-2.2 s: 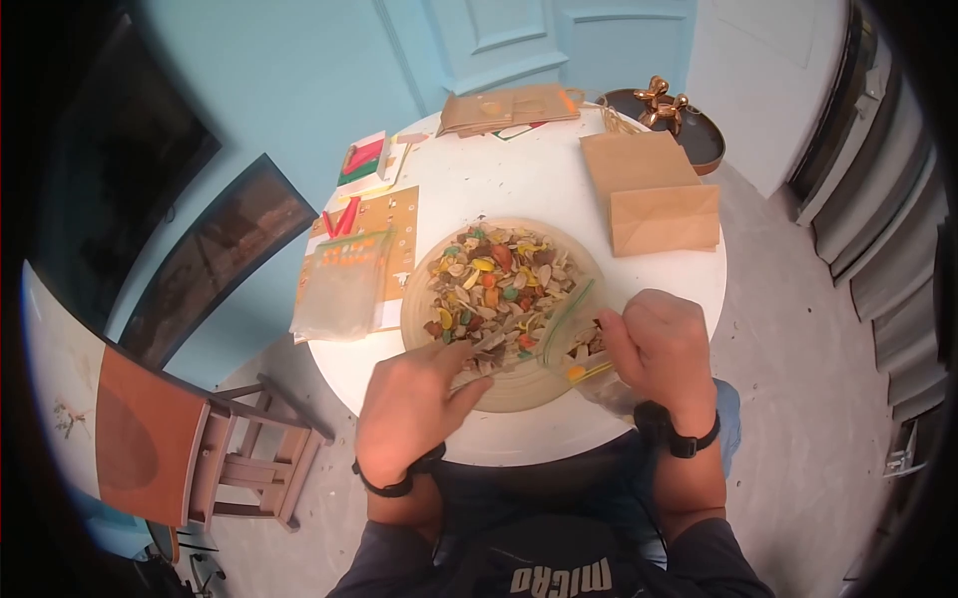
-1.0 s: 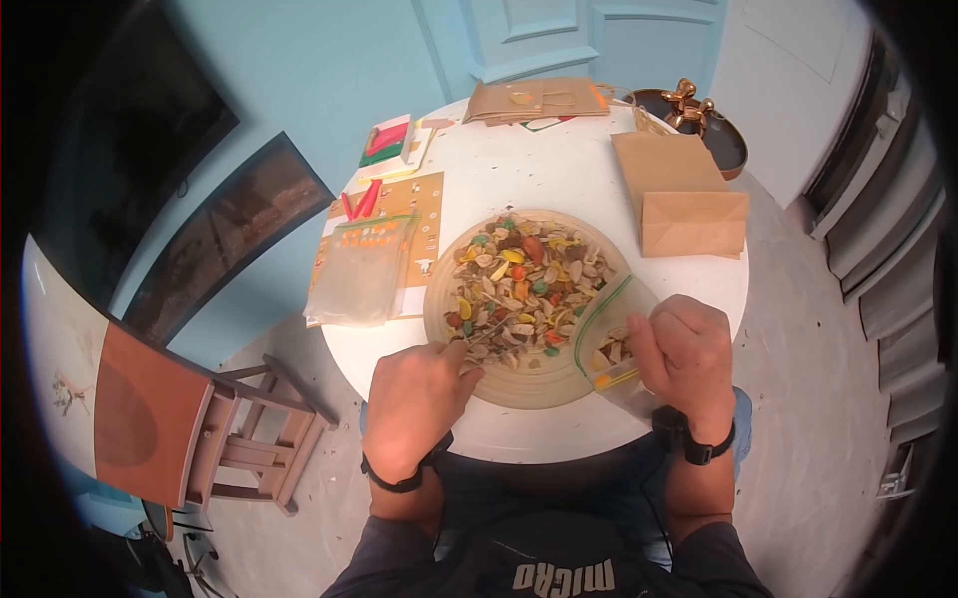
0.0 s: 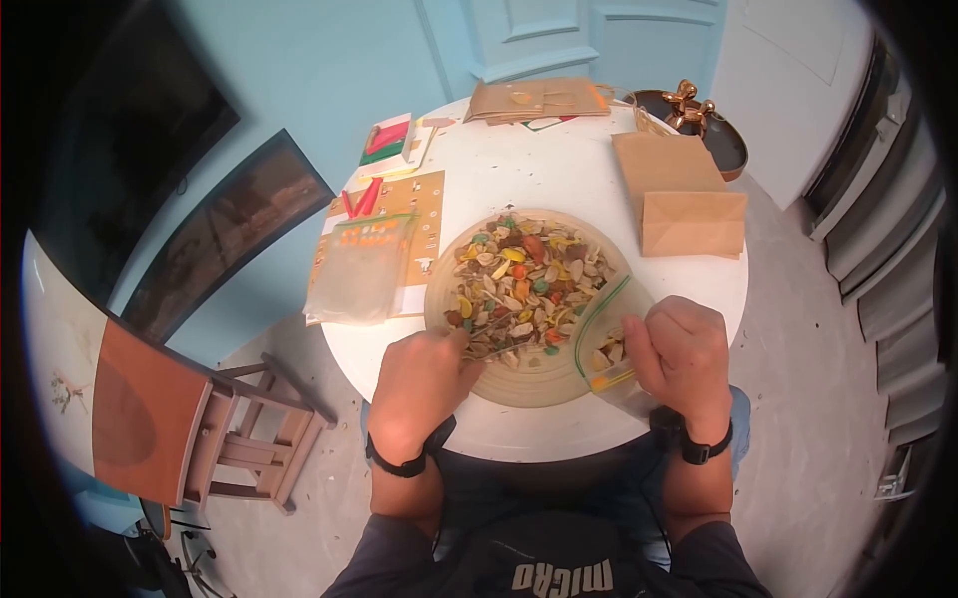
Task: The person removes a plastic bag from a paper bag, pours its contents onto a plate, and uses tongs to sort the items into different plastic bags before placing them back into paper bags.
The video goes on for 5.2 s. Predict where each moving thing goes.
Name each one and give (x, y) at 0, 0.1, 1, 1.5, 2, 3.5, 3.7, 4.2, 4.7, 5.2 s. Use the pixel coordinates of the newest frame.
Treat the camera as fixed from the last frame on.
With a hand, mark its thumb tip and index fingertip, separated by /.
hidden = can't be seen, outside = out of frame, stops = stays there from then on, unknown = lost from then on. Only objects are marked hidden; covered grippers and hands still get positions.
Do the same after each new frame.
metal tongs: (488, 338) (492, 335) (549, 341) (492, 330) (496, 332) (494, 336) (487, 337) (577, 335) (499, 315) (462, 332)
clear zip bag with green and yellow seal: (609, 347) (608, 347) (613, 352) (614, 347) (613, 345) (611, 346) (613, 347) (611, 350) (713, 324) (684, 318)
left hand: (477, 367)/(461, 348) (479, 368)/(463, 355) (535, 371)/(525, 341) (488, 353)/(468, 342) (481, 351)/(467, 351) (482, 357)/(462, 359) (475, 355)/(459, 355) (556, 362)/(546, 338) (480, 352)/(462, 321) (454, 365)/(434, 336)
right hand: (627, 318)/(655, 347) (627, 318)/(655, 346) (625, 320)/(654, 346) (628, 319)/(653, 346) (626, 318)/(653, 345) (622, 319)/(653, 347) (622, 320)/(652, 347) (623, 318)/(651, 342) (768, 297)/(766, 329) (737, 281)/(738, 313)

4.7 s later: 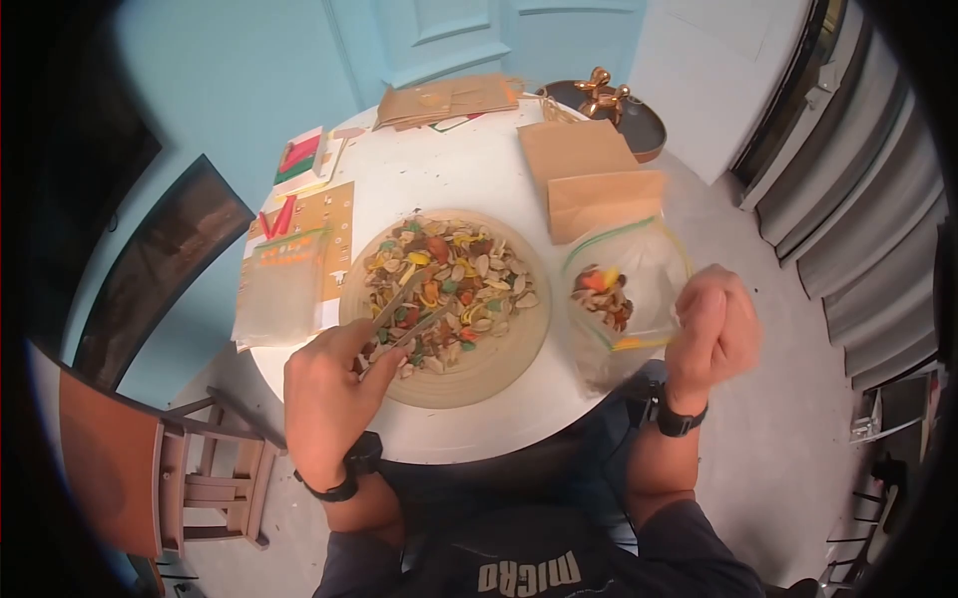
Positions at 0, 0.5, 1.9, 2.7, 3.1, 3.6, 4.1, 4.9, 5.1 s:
metal tongs: (404, 320) (373, 341) (396, 341) (440, 336) (438, 338) (439, 329) (434, 331) (432, 324) (442, 321)
clear zip bag with green and yellow seal: (620, 303) (592, 300) (562, 304) (562, 304) (559, 303) (560, 303) (562, 303) (592, 302) (616, 302)
left hand: (390, 358)/(369, 329) (369, 374)/(347, 348) (383, 365)/(374, 360) (434, 363)/(413, 359) (423, 362)/(406, 360) (444, 353)/(422, 341) (424, 357)/(410, 352) (426, 349)/(408, 324) (433, 358)/(418, 333)
right hand: (676, 268)/(680, 302) (643, 257)/(650, 289) (595, 277)/(617, 310) (594, 283)/(615, 314) (591, 283)/(612, 314) (592, 284)/(613, 315) (591, 286)/(613, 316) (612, 268)/(635, 301) (650, 263)/(662, 301)

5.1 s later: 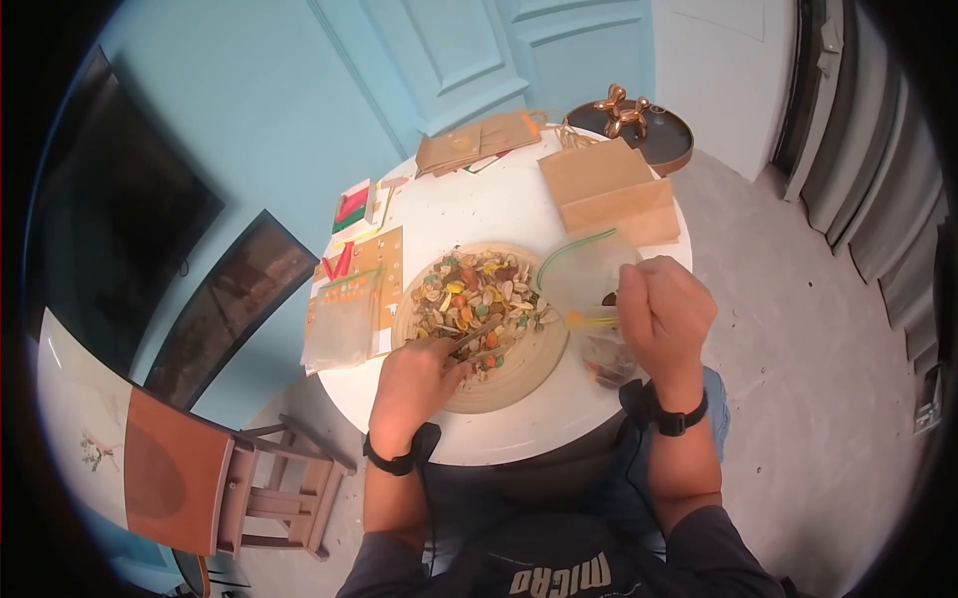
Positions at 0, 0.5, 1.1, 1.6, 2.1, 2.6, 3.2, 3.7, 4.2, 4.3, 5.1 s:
metal tongs: (472, 338) (452, 364) stops
clear zip bag with green and yellow seal: (593, 305) (594, 315) (598, 332) (584, 358) (578, 358) (585, 381) (594, 386) stops
left hand: (465, 370)/(452, 350) (544, 380)/(527, 300) (532, 320)/(527, 319) (522, 338)/(487, 284) (541, 337)/(539, 320) (566, 369)/(561, 357) (578, 376)/(577, 366) stops
right hand: (620, 266)/(639, 300) (610, 274)/(635, 303) (620, 290)/(622, 281) (613, 300)/(613, 297) (617, 306)/(615, 292) (612, 352)/(610, 334) (620, 361)/(615, 349) (611, 362)/(609, 351) (611, 361)/(609, 352) (611, 361)/(609, 352) (609, 350)/(610, 349)

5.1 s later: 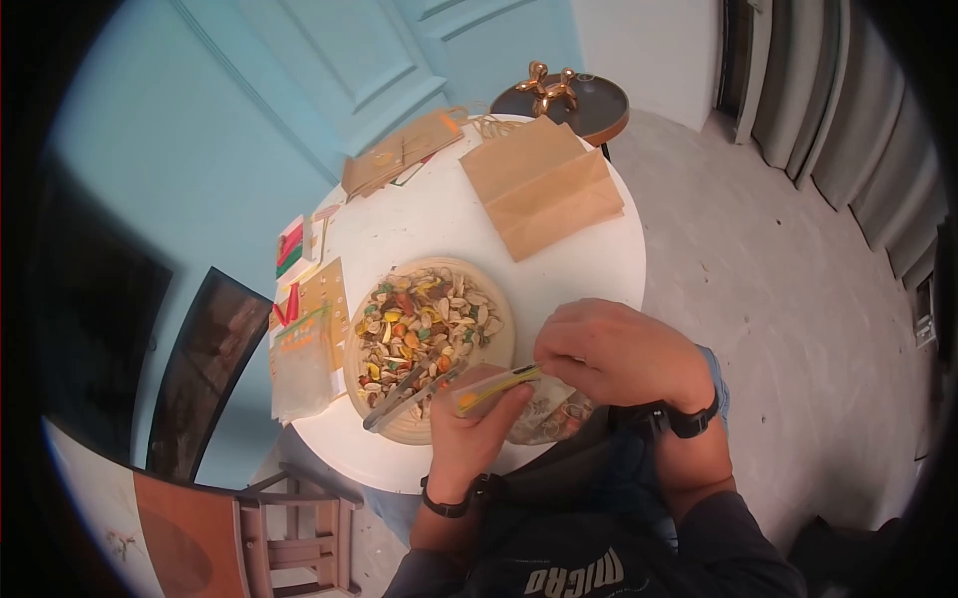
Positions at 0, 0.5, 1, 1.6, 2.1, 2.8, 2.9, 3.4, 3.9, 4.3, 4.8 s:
clear zip bag with green and yellow seal: (545, 404) (548, 398) (699, 281) (702, 286) hidden hidden hidden (750, 416) (727, 399) (726, 396) (716, 382)
brown paper bag with handles: (540, 187) (540, 187) (554, 178) (574, 145) (575, 375) (565, 499) (567, 493) (590, 424) (599, 402) (606, 390) (595, 392)
left hand: (525, 390)/(523, 381) (491, 374)/(472, 336) (536, 183)/(529, 166) (416, 220)/(412, 210) (458, 464)/(456, 445) (505, 469)/(504, 417) (496, 466)/(504, 442) (462, 511)/(449, 476) (511, 429)/(492, 421) (509, 411)/(511, 386) (538, 392)/(527, 377)
right hand: (551, 364)/(554, 362) (580, 361)/(584, 357) (709, 257)/(697, 250) (713, 217)/(695, 239) (670, 283)/(653, 286) (603, 441)/(612, 437) (610, 429)/(616, 425) (700, 311)/(714, 321) (663, 333)/(673, 341) (677, 329)/(689, 334) (707, 371)/(728, 377)

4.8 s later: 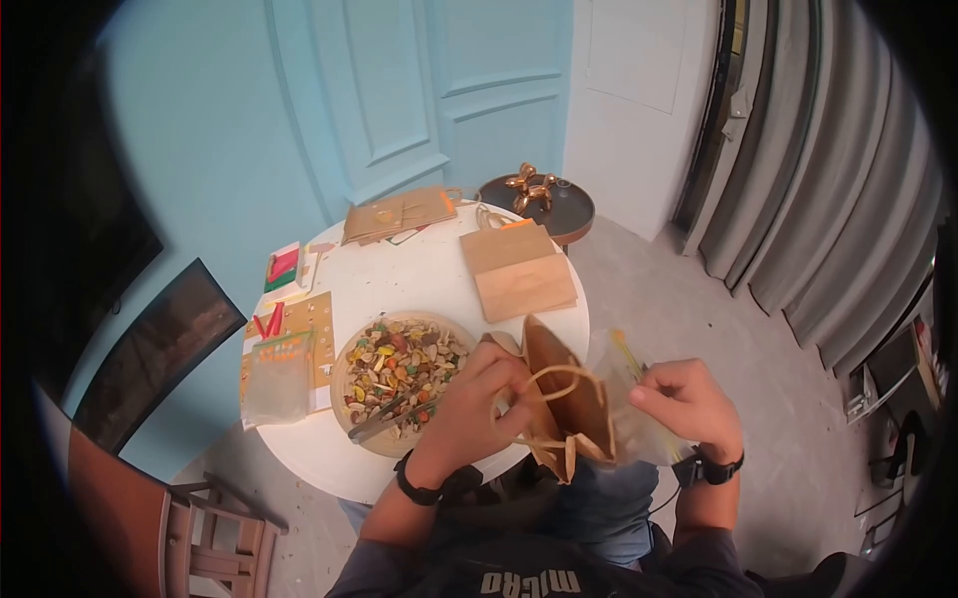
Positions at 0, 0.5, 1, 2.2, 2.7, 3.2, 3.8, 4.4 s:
clear zip bag with green and yellow seal: (636, 404) (663, 456) (603, 388) (634, 377) (613, 394) (604, 380) (583, 389) (577, 395)
brown paper bag with handles: (560, 404) (562, 395) (541, 424) (559, 413) (568, 418) (558, 425) (549, 419) (582, 402)
left hand: (522, 403)/(518, 390) (534, 405)/(552, 335) (512, 412)/(526, 383) (518, 394)/(516, 405) (516, 366)/(512, 401) (506, 361)/(511, 389) (478, 364)/(489, 397) (505, 416)/(498, 420)
right hand: (630, 394)/(645, 403) (742, 335)/(727, 382) (632, 295)/(630, 326) (665, 281)/(658, 305) (617, 346)/(621, 354) (607, 368)/(620, 374) (624, 379)/(634, 358) (637, 350)/(631, 332)

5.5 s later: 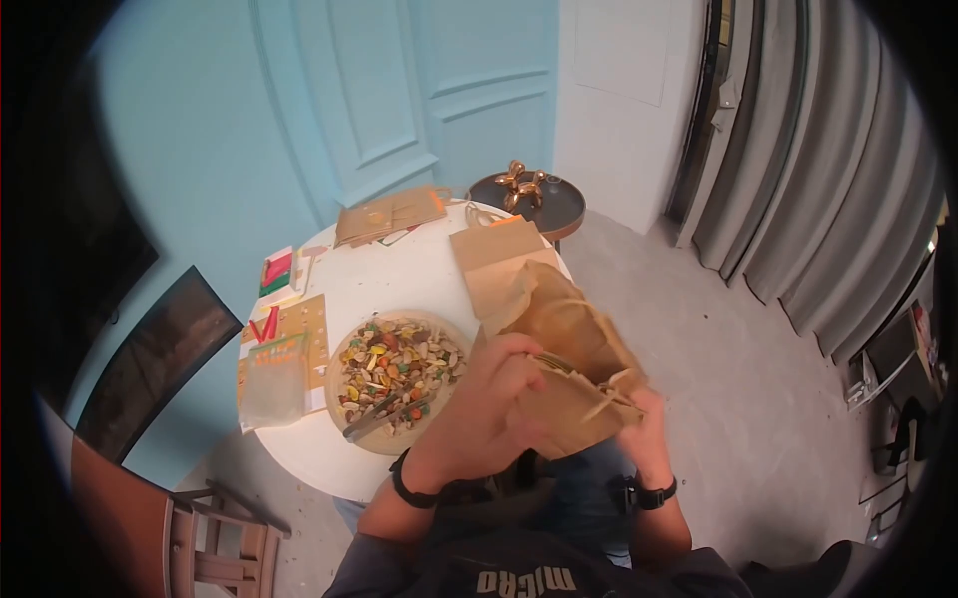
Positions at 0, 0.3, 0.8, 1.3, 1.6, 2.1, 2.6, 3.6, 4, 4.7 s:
brown paper bag with handles: (566, 366) (540, 372) (516, 347) (405, 234) (344, 191) (328, 241) (305, 255) (319, 257) stops
clear zip bag with orange pattern: (275, 381) (275, 381) (275, 381) (275, 381) (275, 381) (275, 381) (275, 381) (271, 380) (262, 380) (458, 447)
left hand: (549, 424)/(538, 385) (528, 397)/(514, 359) (385, 465)/(383, 433) (318, 437)/(317, 442) (328, 438)/(322, 444) (328, 439)/(323, 444) (328, 440)/(323, 445) (275, 408)/(276, 413) (314, 436)/(310, 421) (395, 447)/(389, 437)
right hand: (598, 402)/(598, 386) (594, 412)/(596, 380) (621, 320)/(620, 312) (449, 146)/(475, 165) (403, 155)/(420, 169) (356, 210)/(368, 222) (348, 257)/(366, 259) (478, 338)/(477, 330) (417, 393)/(407, 386) (473, 446)/(451, 425)

